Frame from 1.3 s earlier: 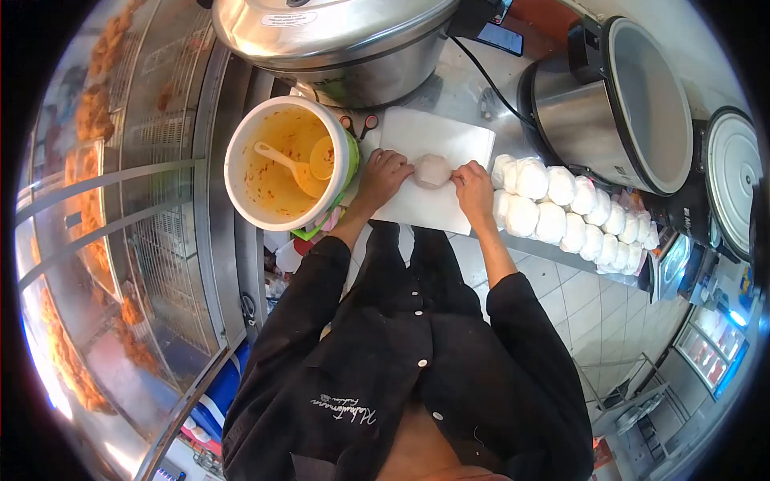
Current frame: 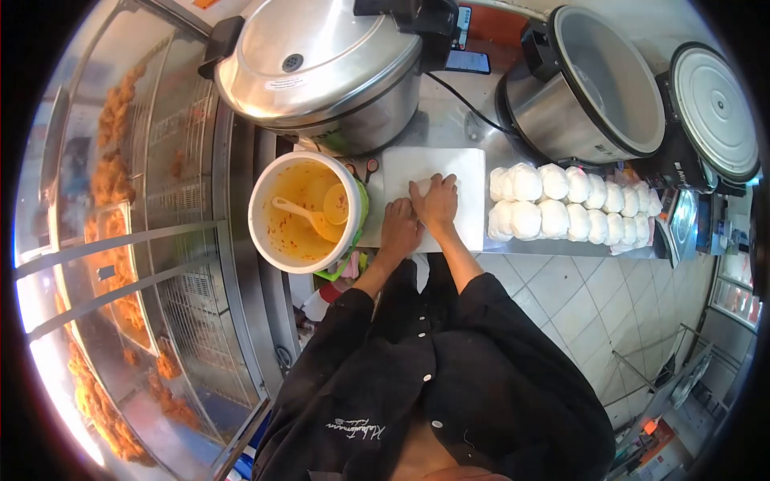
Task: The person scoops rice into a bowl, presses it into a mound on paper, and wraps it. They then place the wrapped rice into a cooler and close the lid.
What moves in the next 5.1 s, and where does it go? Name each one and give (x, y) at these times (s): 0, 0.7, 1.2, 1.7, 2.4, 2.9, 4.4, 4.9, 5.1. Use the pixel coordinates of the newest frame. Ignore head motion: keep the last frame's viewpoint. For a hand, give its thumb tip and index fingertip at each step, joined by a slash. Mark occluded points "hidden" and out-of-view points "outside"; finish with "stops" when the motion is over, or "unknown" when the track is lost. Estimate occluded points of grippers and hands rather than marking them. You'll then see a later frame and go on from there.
white paper-wrapped rice ball: (428, 189) (484, 200) (426, 373) (331, 474) outside outside (275, 465) (306, 450) (307, 449)
left hand: (418, 220)/(416, 204) (479, 235)/(451, 176) (462, 409)/(384, 376) (345, 474)/(317, 471) outside outside outside outside outside
right hand: (411, 183)/(435, 181) (469, 221)/(504, 182) (445, 413)/(407, 358) outside/(317, 468) outside outside (276, 470)/(272, 463) (310, 457)/(302, 448) (308, 454)/(304, 448)

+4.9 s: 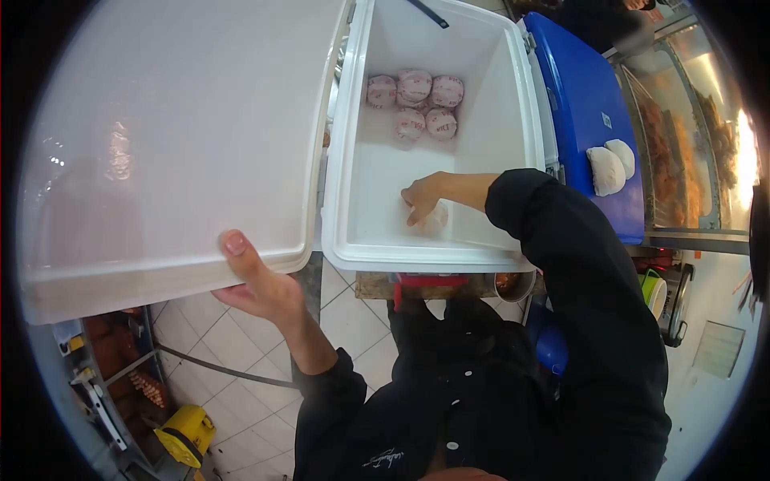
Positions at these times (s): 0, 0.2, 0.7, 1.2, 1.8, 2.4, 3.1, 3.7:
white paper-wrapped rice ball: (605, 171) (605, 171) (605, 171) (596, 185) (399, 201) (403, 220) stops
white paper-wrapped rice ball: (622, 158) (622, 158) (622, 158) (622, 158) (622, 158) (622, 158) (552, 135) (364, 206)
red cooler lid with white underside: (180, 150) (186, 149) (207, 122) (206, 112) (184, 148) (203, 149) (194, 148) (188, 109)
left hand: (226, 228)/(220, 215) (222, 232)/(213, 220) (219, 227)/(191, 223) (221, 223)/(200, 222) (225, 228)/(212, 215) (223, 230)/(184, 236) (225, 226)/(203, 216) (224, 232)/(208, 218)
right hand: (418, 224)/(414, 203) (437, 226)/(421, 210) (539, 175)/(508, 148) (607, 204)/(586, 168) (413, 214)/(386, 197) (517, 143)/(492, 103) (553, 159)/(528, 123) (364, 220)/(358, 192)

